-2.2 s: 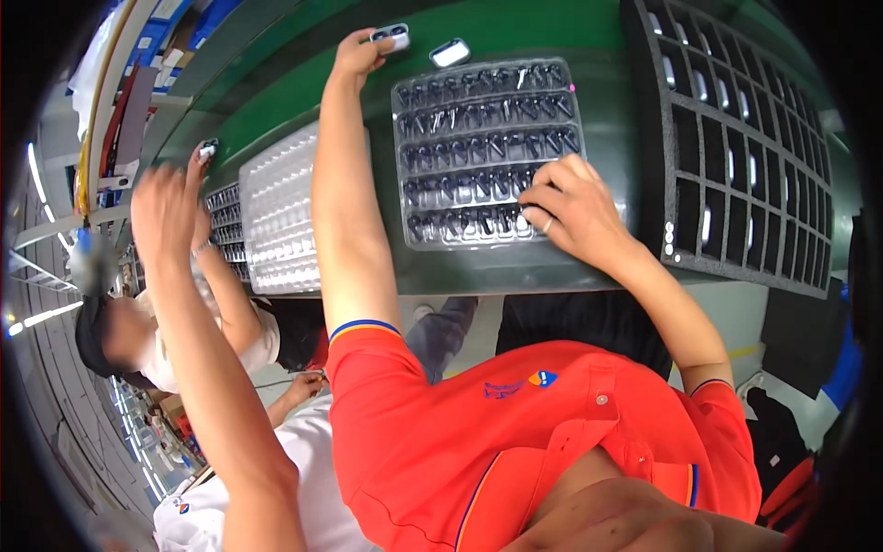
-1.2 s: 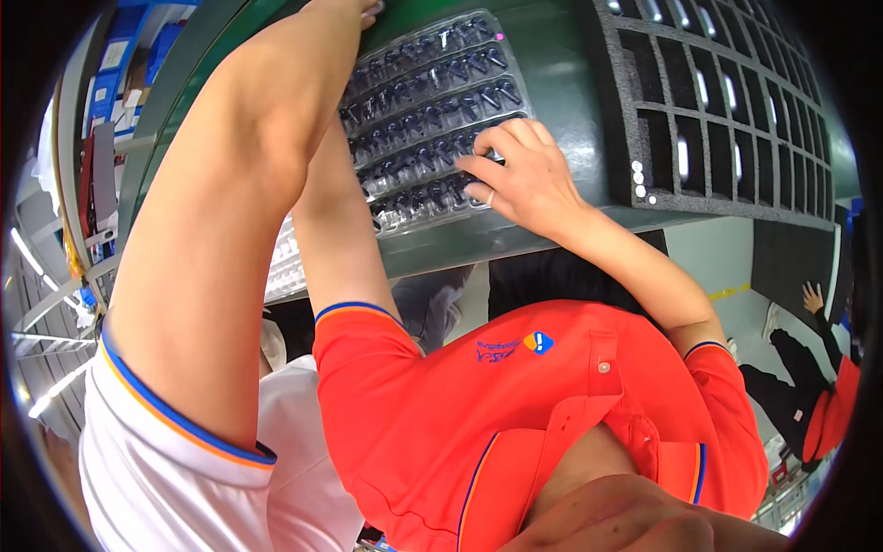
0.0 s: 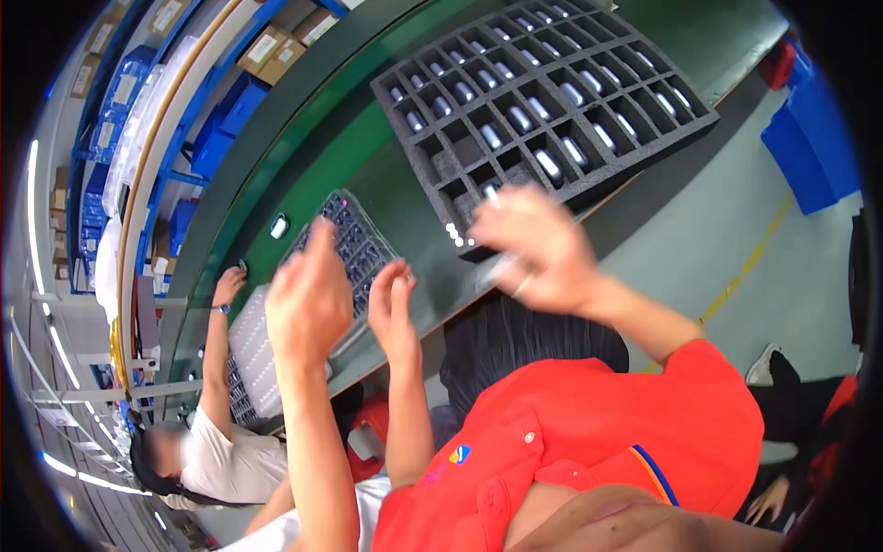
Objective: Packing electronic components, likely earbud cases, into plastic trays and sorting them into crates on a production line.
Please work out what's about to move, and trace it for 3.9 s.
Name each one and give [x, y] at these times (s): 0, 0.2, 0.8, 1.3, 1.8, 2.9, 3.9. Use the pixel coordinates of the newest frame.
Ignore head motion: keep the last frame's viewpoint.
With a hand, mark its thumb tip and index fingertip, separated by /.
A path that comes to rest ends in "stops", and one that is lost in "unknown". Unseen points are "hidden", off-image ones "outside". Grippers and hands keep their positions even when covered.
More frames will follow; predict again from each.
black foam grid tray: [538, 110] [519, 119] [525, 110] [551, 108] [531, 125] hidden [495, 117]
left hand: [398, 279]/[394, 262] [428, 222]/[416, 217] [461, 206]/[430, 199] [506, 307]/[511, 303] [542, 482]/[589, 446] [537, 267]/[537, 257] [337, 343]/[298, 335]
right hand: [503, 266]/[483, 228] [672, 93]/[692, 73] [696, 97]/[696, 97] [714, 106]/[711, 105] [716, 140]/[717, 139] unknown

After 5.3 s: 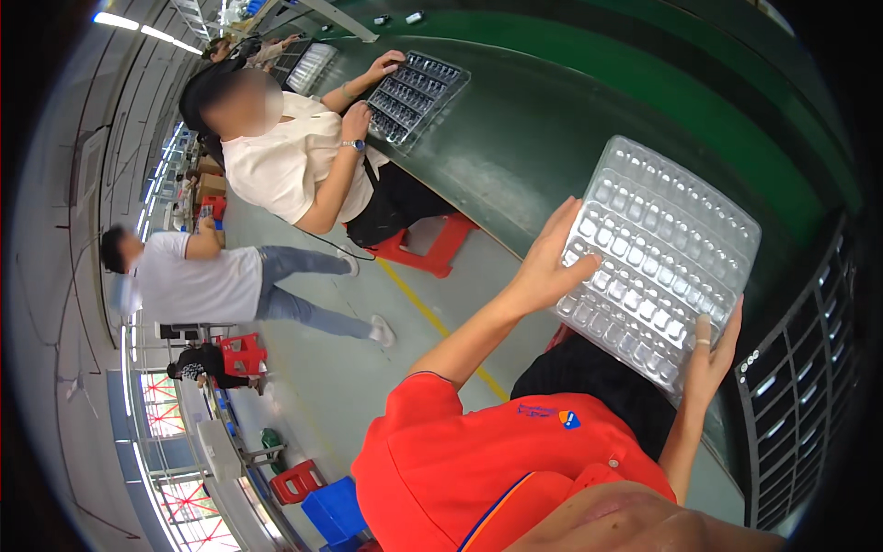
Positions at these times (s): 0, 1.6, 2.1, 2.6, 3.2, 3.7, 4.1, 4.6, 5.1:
black foam grid tray: [807, 386] [807, 386] [812, 356] [803, 328] [819, 390] [816, 360] [812, 343] [811, 359] [811, 359]
stack of clear plastic trays: [658, 262] [711, 319] [632, 265] [651, 286] hidden hidden hidden hidden hidden
left hand: [594, 261]/[580, 203] [557, 222]/[573, 221] [515, 259]/[538, 252] [449, 326]/[495, 266] [781, 473]/[815, 438] unknown
right hand: [705, 320]/[736, 294] [687, 308]/[715, 285] unknown

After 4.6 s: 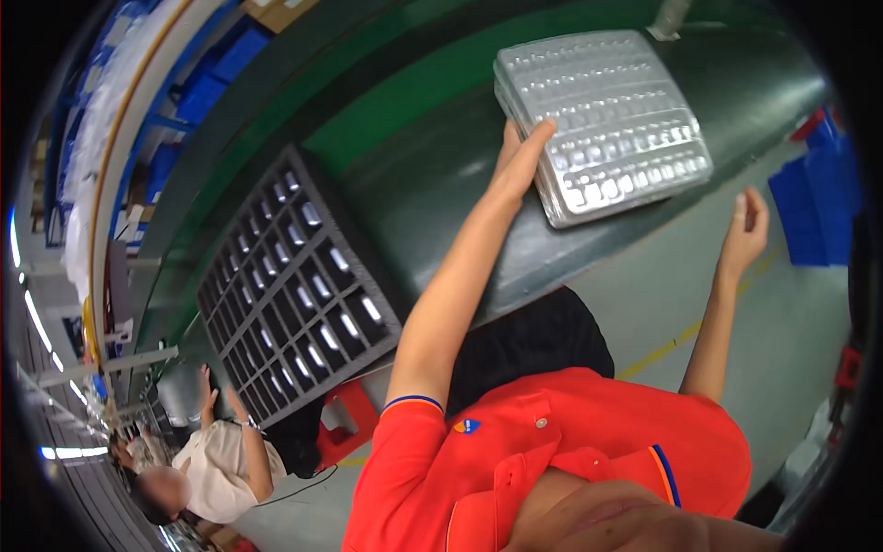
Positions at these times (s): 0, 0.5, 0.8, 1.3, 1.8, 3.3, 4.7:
stack of clear plastic trays: [604, 124] [626, 128] [626, 137] [627, 161] [651, 117] [673, 113] hidden
single clear plastic tray: hidden hidden hidden hidden [775, 120] [187, 73] [477, 222]
left hand: [553, 131]/[525, 118] [601, 215]/[586, 173] [611, 211]/[582, 161] [613, 226]/[597, 198] [630, 190]/[617, 181] [164, 275]/[186, 279] [401, 323]/[403, 312]
right hand: [730, 198]/[733, 191] [605, 206]/[610, 192] [612, 203]/[620, 187] [641, 207]/[649, 187] [766, 154]/[769, 144] [666, 149]/[667, 117] unknown

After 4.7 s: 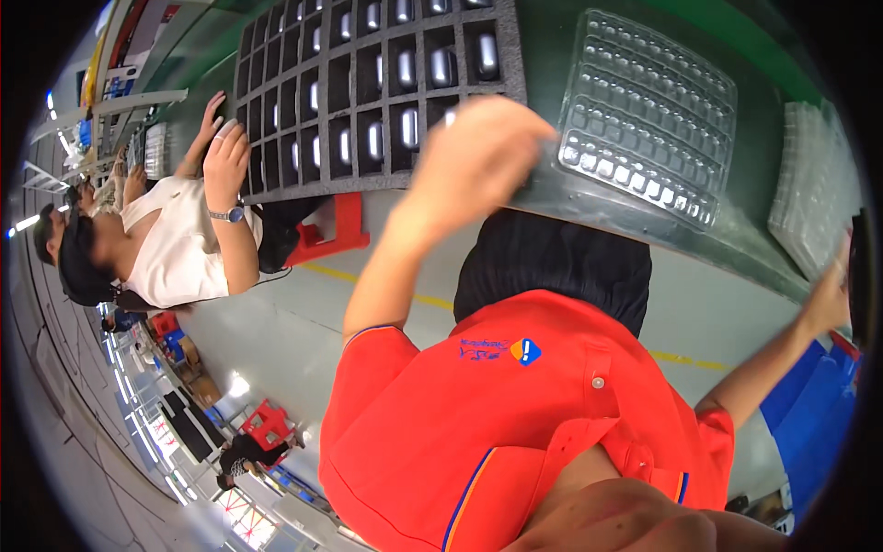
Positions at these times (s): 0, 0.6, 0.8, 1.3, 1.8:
closed silver earbud case: hidden [450, 110] [467, 99] [578, 117] [576, 115]
left hand: [530, 148]/[543, 137] [452, 100]/[441, 77] [517, 132]/[507, 88] [525, 88]/[580, 86] [583, 146]/[555, 76]

